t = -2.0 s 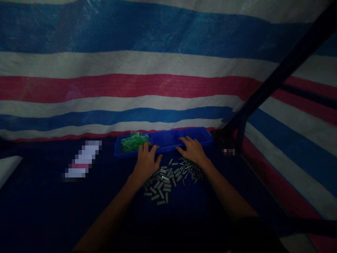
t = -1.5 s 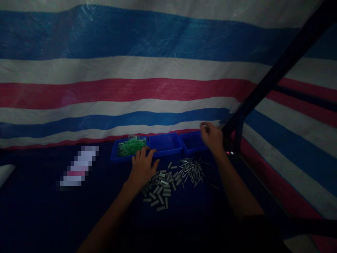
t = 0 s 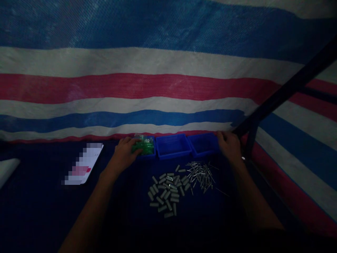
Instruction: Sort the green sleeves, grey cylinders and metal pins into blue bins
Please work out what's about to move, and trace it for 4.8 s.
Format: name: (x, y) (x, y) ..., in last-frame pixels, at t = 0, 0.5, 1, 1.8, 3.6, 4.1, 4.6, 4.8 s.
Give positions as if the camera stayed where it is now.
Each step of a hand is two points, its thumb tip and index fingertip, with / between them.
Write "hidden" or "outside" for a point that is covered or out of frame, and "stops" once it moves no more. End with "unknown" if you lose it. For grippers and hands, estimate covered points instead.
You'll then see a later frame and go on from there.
blue plastic bin: (138, 149) (139, 150) (184, 162) (200, 164) hidden (192, 165) (227, 147) (237, 146)
blue plastic bin: (205, 144) (212, 145) stops
bunch of bagged green sleeves: (142, 145) (143, 147) (177, 165) (198, 170) (195, 178) (179, 166) (163, 154) (185, 173)
small clear bag of green sleeves: hidden hidden hidden hidden hidden hidden (206, 151) (216, 148)
left hand: (141, 149)/(140, 141) (146, 161)/(148, 135) (181, 196)/(174, 140) (199, 188)/(196, 151) (206, 200)/(194, 173) unknown
right hand: (217, 134)/(213, 137) (178, 155)/(175, 152) (171, 200)/(175, 163) (195, 191)/(188, 166) unknown

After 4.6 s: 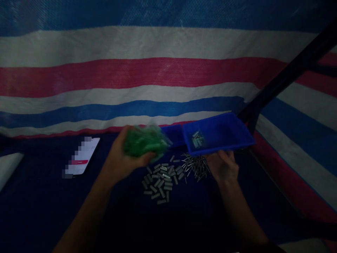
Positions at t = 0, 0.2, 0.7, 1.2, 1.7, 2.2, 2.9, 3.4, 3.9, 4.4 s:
blue plastic bin: (219, 134) (230, 132) (214, 135) (189, 147) (186, 151) (239, 134) (123, 142) (134, 142) (128, 142) (128, 142)
blue plastic bin: (172, 136) (172, 136) (172, 136) (172, 136) (172, 136) (172, 136) (172, 136) (172, 136) (167, 137) (166, 140)
bunch of bagged green sleeves: (145, 143) (174, 162) (175, 168) (172, 178) stops
small clear bag of green sleeves: (198, 139) (209, 136) (198, 142) (182, 156) (176, 138) (184, 156) hidden hidden hidden hidden
left hand: (154, 153)/(143, 137) (178, 172)/(171, 159) (184, 169)/(174, 150) (178, 154)/(186, 149) (164, 136)/(165, 135) (179, 150)/(179, 147) (123, 159)/(123, 123) (136, 150)/(140, 125) (161, 150)/(157, 126) (161, 152)/(158, 125)
right hand: (216, 148)/(220, 137) (229, 144)/(237, 132) (216, 148)/(219, 135) (194, 163)/(197, 145) (194, 163)/(196, 147) (242, 146)/(242, 136) (176, 178)/(172, 161) (188, 135)/(187, 133) (183, 135)/(183, 129) (183, 138)/(183, 131)

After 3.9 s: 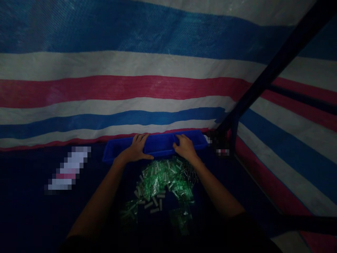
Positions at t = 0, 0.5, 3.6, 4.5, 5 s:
small clear bag of green sleeves: hidden hidden (171, 142) (161, 143) (132, 141)
left hand: (154, 158)/(150, 134) (154, 160)/(151, 134) (147, 162)/(156, 168) (158, 154)/(160, 155) (131, 139)/(130, 139)
right hand: (175, 143)/(175, 136) (175, 145)/(175, 138) (175, 146)/(183, 147) (169, 145)/(162, 146) (160, 153)/(152, 151)

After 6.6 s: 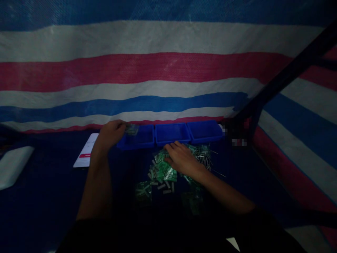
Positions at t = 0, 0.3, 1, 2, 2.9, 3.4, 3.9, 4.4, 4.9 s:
small clear bag of green sleeves: (131, 129) hidden hidden (132, 140) hidden hidden hidden hidden hidden
small clear bag of green sleeves: hidden (165, 151) (165, 138) (140, 126) hidden hidden hidden hidden hidden
small clear bag of green sleeves: hidden hidden hidden hidden (169, 137) (168, 123) (177, 132) (178, 130) (173, 135)
left hand: (124, 125)/(128, 126) (146, 131)/(148, 131) (160, 137)/(162, 138) (136, 127)/(137, 124) (157, 127)/(158, 139) (164, 128)/(165, 125) (152, 129)/(158, 125) (142, 132)/(146, 132) (154, 134)/(156, 142)
right hand: (166, 159)/(165, 151) (166, 152)/(162, 143) (173, 135)/(173, 131) (162, 154)/(159, 150) (177, 137)/(175, 139) (178, 132)/(173, 134) (183, 128)/(182, 121) (184, 128)/(181, 123) (180, 131)/(176, 126)

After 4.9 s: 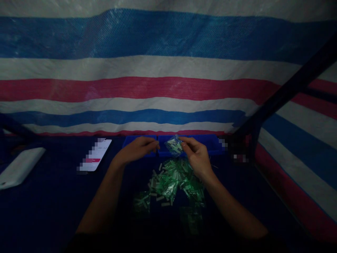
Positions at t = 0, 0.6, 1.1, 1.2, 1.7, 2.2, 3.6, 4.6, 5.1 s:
small clear bag of green sleeves: (174, 145) (166, 142) (173, 143) (169, 146) (143, 148) (143, 148) (143, 148) hidden hidden
small clear bag of green sleeves: hidden hidden hidden hidden hidden (176, 166) (171, 143) (173, 148) (144, 153)
left hand: (157, 144)/(158, 151) (168, 144)/(167, 143) (166, 153)/(170, 152) (164, 150)/(166, 152) (153, 148)/(154, 136) (170, 167)/(168, 164) (168, 139)/(168, 140) (169, 141)/(169, 135) (147, 144)/(146, 138)
right hand: (181, 142)/(178, 138) (176, 150)/(171, 148) (176, 146)/(174, 148) (174, 148)/(171, 149) (182, 162)/(178, 163) (183, 164)/(182, 167) (184, 146)/(177, 144) (182, 147)/(171, 144) (178, 168)/(171, 162)

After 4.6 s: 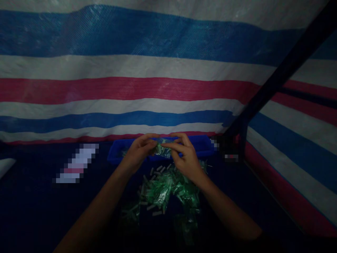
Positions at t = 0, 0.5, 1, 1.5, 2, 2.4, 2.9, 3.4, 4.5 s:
small clear bag of green sleeves: (162, 148) (130, 155) (130, 155) (130, 155) (130, 155) (130, 155) (130, 155) (130, 155) hidden
small clear bag of green sleeves: hidden hidden (176, 170) (174, 163) (172, 156) (170, 149) (167, 147) (171, 147) (164, 137)
left hand: (159, 141)/(160, 136) (136, 146)/(136, 140) (176, 168)/(173, 168) (175, 162)/(172, 161) (168, 154)/(169, 152) (166, 151)/(166, 148) (162, 149)/(164, 145) (162, 148)/(164, 144) (161, 145)/(160, 139)
right hand: (173, 147)/(161, 144) (170, 171)/(162, 164) (182, 166)/(181, 168) (176, 160)/(177, 161) (173, 152)/(174, 155) (171, 150)/(173, 150) (172, 150)/(170, 148) (174, 149)/(174, 146) (174, 155)/(166, 146)

